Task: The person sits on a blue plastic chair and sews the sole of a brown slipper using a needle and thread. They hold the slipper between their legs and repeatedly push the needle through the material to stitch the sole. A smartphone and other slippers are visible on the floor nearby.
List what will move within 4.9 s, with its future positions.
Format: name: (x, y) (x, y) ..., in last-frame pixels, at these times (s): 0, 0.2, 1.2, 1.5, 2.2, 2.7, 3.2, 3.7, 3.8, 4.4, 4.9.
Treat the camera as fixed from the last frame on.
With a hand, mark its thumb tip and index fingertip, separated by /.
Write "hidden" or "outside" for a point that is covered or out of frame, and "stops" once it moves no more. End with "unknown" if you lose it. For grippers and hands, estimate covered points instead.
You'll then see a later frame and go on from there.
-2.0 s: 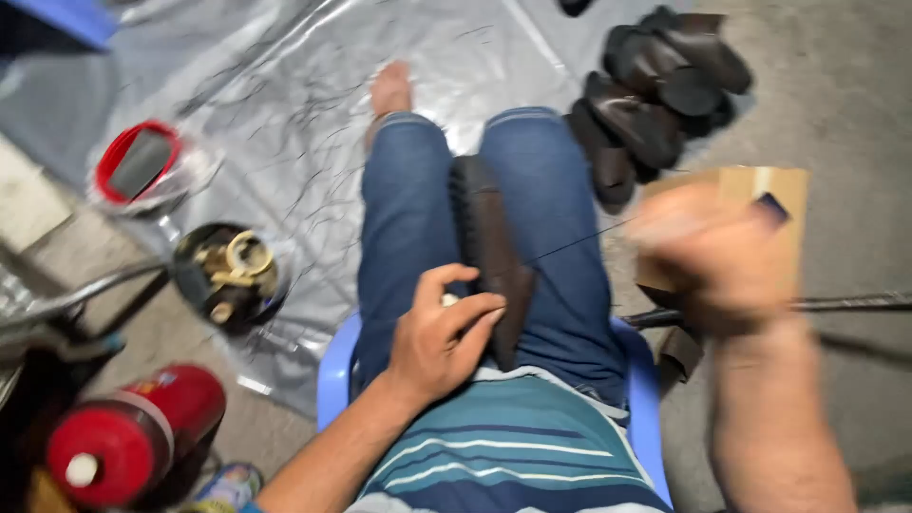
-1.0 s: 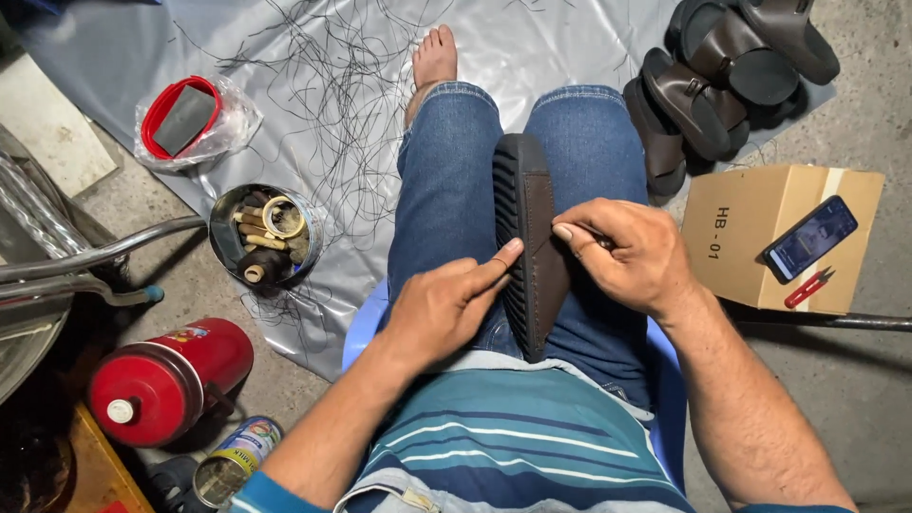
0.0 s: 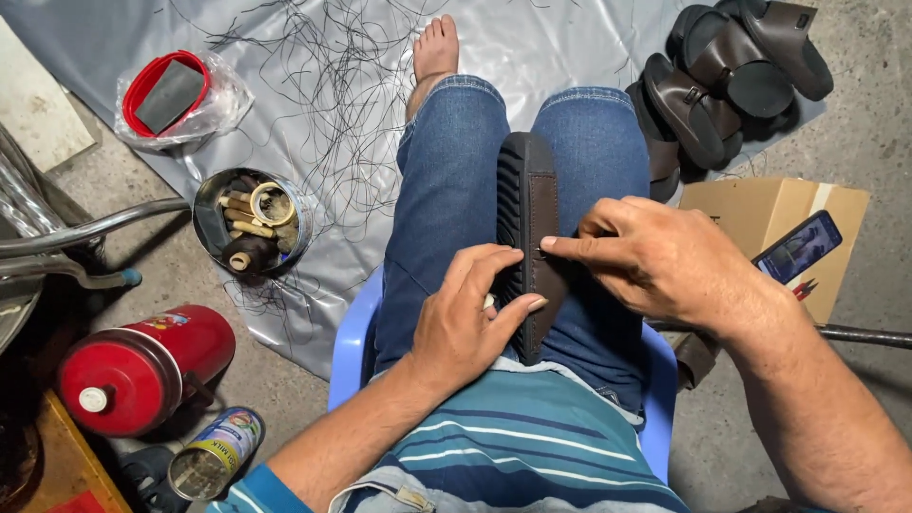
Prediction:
sewing awl needle: (546, 249) (544, 248) (539, 244) (537, 246) (610, 225) (576, 252) (547, 275) (588, 260) (593, 267) (577, 235) (548, 252)
black stitching thread: hidden hidden (506, 251) (509, 246) (581, 238) (559, 259) (540, 277) (562, 262) (559, 263) (543, 232) (507, 252)
left hand: (537, 302)/(517, 254) (534, 301)/(519, 256) (438, 292)/(447, 292) (510, 277)/(523, 267) (547, 278)/(546, 205) (524, 254)/(531, 245) (527, 296)/(529, 283) (480, 276)/(492, 237) (479, 283)/(492, 263) (498, 268)/(520, 238) (388, 221)/(386, 190)
right hand: (589, 265)/(544, 242) (588, 269)/(544, 239) (553, 264)/(540, 240) (555, 266)/(540, 237) (667, 262)/(610, 214) (557, 266)/(551, 265) (554, 282)/(559, 275) (593, 265)/(603, 221) (577, 267)/(582, 253) (551, 232)/(555, 228) (602, 271)/(558, 241)

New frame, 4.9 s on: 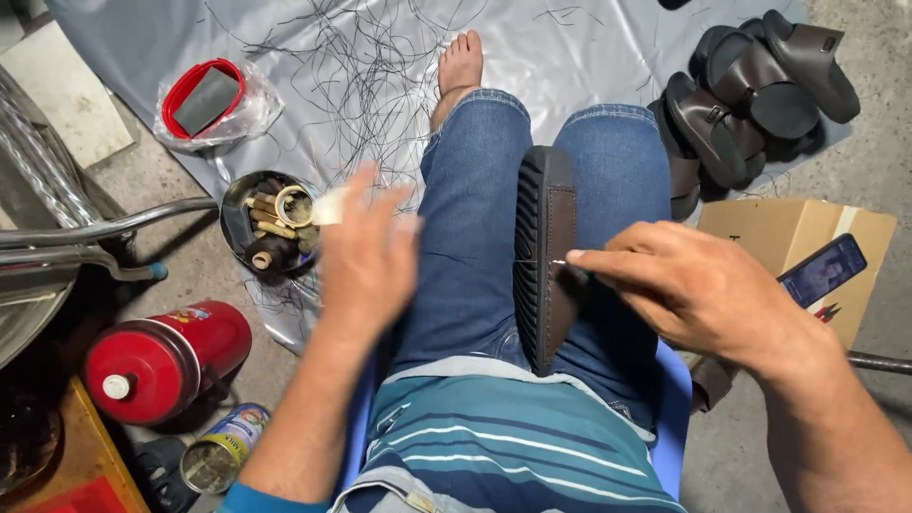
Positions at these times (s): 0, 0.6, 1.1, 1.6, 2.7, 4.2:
sewing awl needle: (564, 262) (560, 253) (556, 248) (547, 242) hidden hidden
black stitching thread: (524, 261) hidden hidden hidden hidden (623, 254)
left hand: (410, 226)/(410, 196) (547, 293)/(534, 257) (544, 293)/(539, 259) (547, 291)/(536, 256) (507, 272)/(563, 229) (522, 289)/(541, 259)
right hand: (618, 283)/(575, 252) (606, 269)/(562, 243) (584, 273)/(562, 243) (566, 252)/(564, 243) (609, 289)/(571, 243) (736, 218)/(734, 194)

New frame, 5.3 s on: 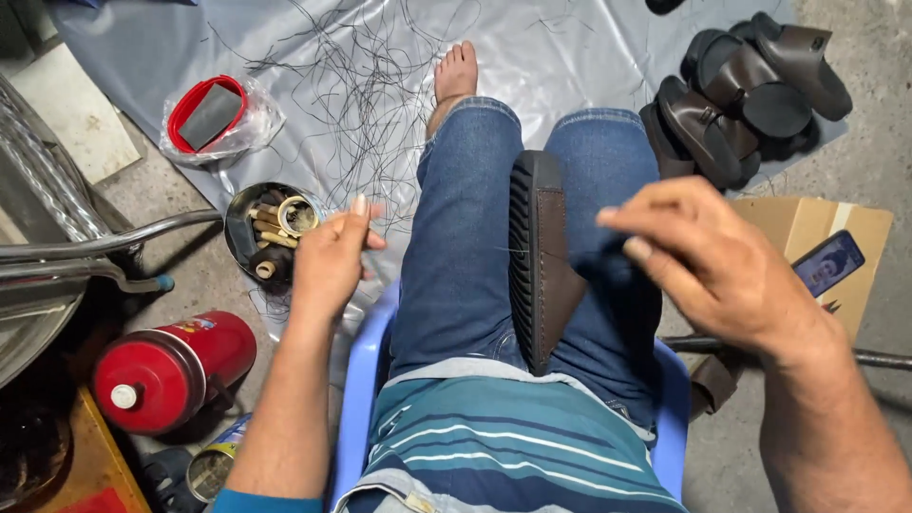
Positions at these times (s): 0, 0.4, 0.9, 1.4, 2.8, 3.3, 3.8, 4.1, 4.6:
brown slipper with black sole: (543, 261) (540, 259) (538, 254) (532, 244) (579, 198) (665, 166) (580, 185) (606, 240) (551, 246)
sewing awl needle: hidden (551, 244) (549, 241) (539, 237) hidden hidden hidden hidden (563, 223)
black stitching thread: (499, 251) hidden hidden hidden hidden hidden hidden hidden (559, 223)
left hand: (371, 207)/(382, 245) (537, 288)/(526, 244) (536, 286)/(534, 249) (536, 286)/(530, 247) (525, 248)/(566, 209) unknown
right hand: (635, 256)/(602, 211) (602, 263)/(556, 237) (584, 262)/(556, 231) (558, 242)/(555, 232) (587, 241)/(580, 234) (648, 217)/(649, 186) (640, 237)/(615, 226) (623, 254)/(606, 261) (572, 226)/(568, 222)

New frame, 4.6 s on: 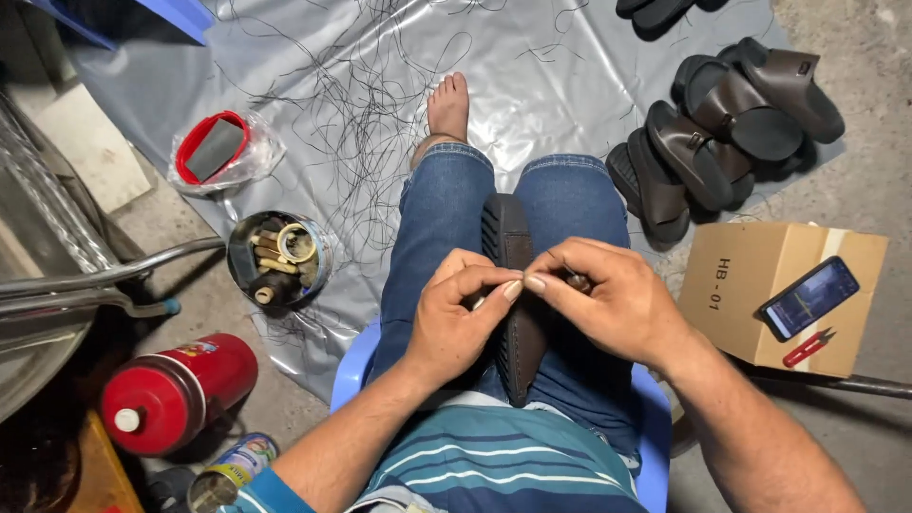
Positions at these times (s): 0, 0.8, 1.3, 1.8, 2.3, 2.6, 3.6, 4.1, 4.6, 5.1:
brown slipper with black sole: (513, 299) (506, 298) (507, 301) (501, 304) (502, 297) (505, 295) (499, 286) (517, 289) stops
sewing awl needle: (524, 276) (523, 305) (618, 276) (555, 288) (547, 287) (519, 275) (504, 273) hidden hidden hidden
black stitching thread: (522, 276) (513, 302) (556, 295) (521, 282) (473, 287) (480, 283) (460, 297) (449, 304) hidden hidden
left hand: (517, 286)/(521, 275) (501, 321)/(506, 313) (482, 334)/(478, 272) (477, 353)/(484, 300) (374, 261)/(415, 262) (427, 277)/(419, 246) (503, 311)/(492, 286) (437, 315)/(450, 316) (485, 297)/(512, 248) (525, 297)/(527, 249)
right hand: (533, 280)/(529, 276) (539, 310)/(551, 307) (601, 279)/(595, 232) (530, 280)/(524, 273) (566, 307)/(548, 259) (575, 296)/(524, 268) (514, 277)/(516, 270) (545, 288)/(521, 259) (544, 288)/(518, 266) (611, 304)/(563, 247)

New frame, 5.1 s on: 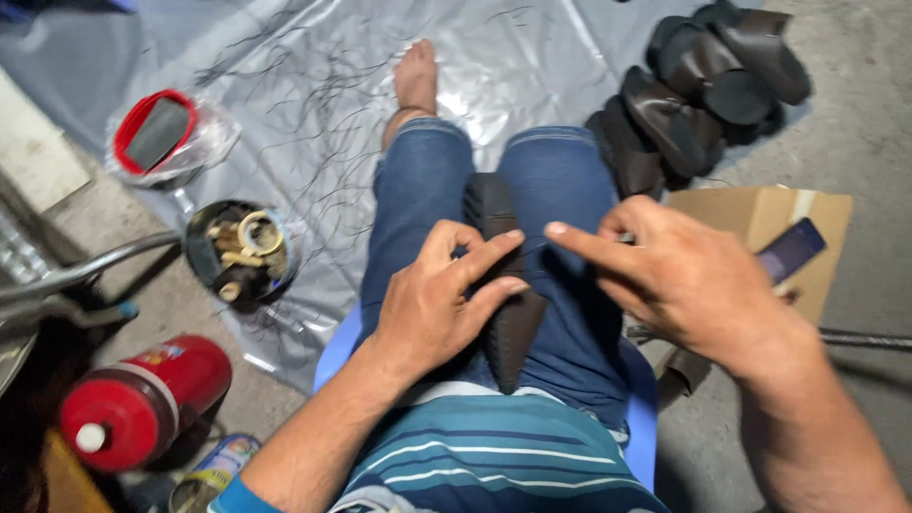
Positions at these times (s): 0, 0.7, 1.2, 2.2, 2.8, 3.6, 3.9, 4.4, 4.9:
brown slipper with black sole: (503, 279) (517, 279) (497, 280) (491, 282) (490, 278) (486, 274) (482, 271) (477, 273) (484, 273)
sewing awl needle: hidden (519, 276) (739, 170) (545, 253) (497, 249) stops
black stitching thread: hidden hidden (590, 220) (502, 260) hidden hidden hidden (467, 277) (477, 266)
left hand: (517, 286)/(516, 234) (510, 314)/(516, 299) (467, 308)/(479, 278) (435, 288)/(455, 241) (494, 295)/(474, 256) (489, 294)/(476, 265) (486, 294)/(473, 262) (449, 291)/(463, 286) (477, 285)/(471, 265)
right hand: (605, 285)/(554, 229) (542, 283)/(549, 280) (711, 154)/(717, 132) (525, 271)/(519, 252) (553, 262)/(500, 240) (520, 255)/(500, 239) (498, 249)/(505, 240) (530, 263)/(494, 240) (538, 263)/(489, 240)

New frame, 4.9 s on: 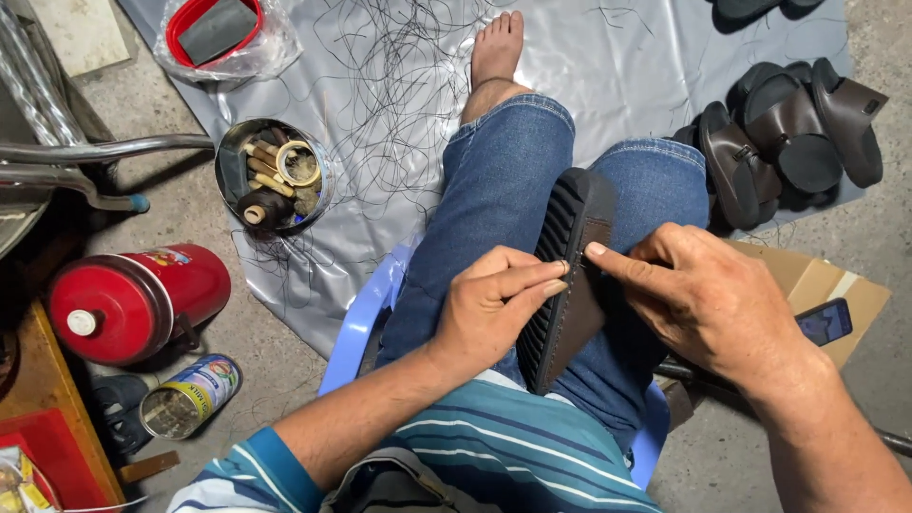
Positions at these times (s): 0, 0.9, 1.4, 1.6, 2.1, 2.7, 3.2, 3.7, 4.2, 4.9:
brown slipper with black sole: (571, 278) (567, 275) (574, 276) (578, 286) (589, 303) (577, 297) (578, 284) (583, 292) (588, 299) (590, 292)
sewing awl needle: (584, 256) hidden hidden hidden hidden (669, 259) (626, 260) outside (656, 258) hidden
black stitching thread: (566, 268) hidden hidden hidden (627, 255) (623, 256) (600, 274) (671, 245) (608, 260) (561, 249)
left hand: (559, 288)/(561, 266) (553, 282)/(565, 266) (545, 277)/(585, 238) (550, 267)/(598, 235) (596, 266)/(604, 255) (601, 271)/(605, 254) (579, 292)/(585, 285) (566, 314)/(577, 301) (532, 364)/(554, 387) (400, 154)/(429, 158)
right hand: (630, 282)/(591, 247) (596, 262)/(597, 249) (617, 284)/(590, 245) (728, 301)/(671, 234) (711, 309)/(654, 237) (653, 300)/(670, 188) (619, 269)/(653, 283) outside (630, 252)/(627, 248) (742, 290)/(721, 230)

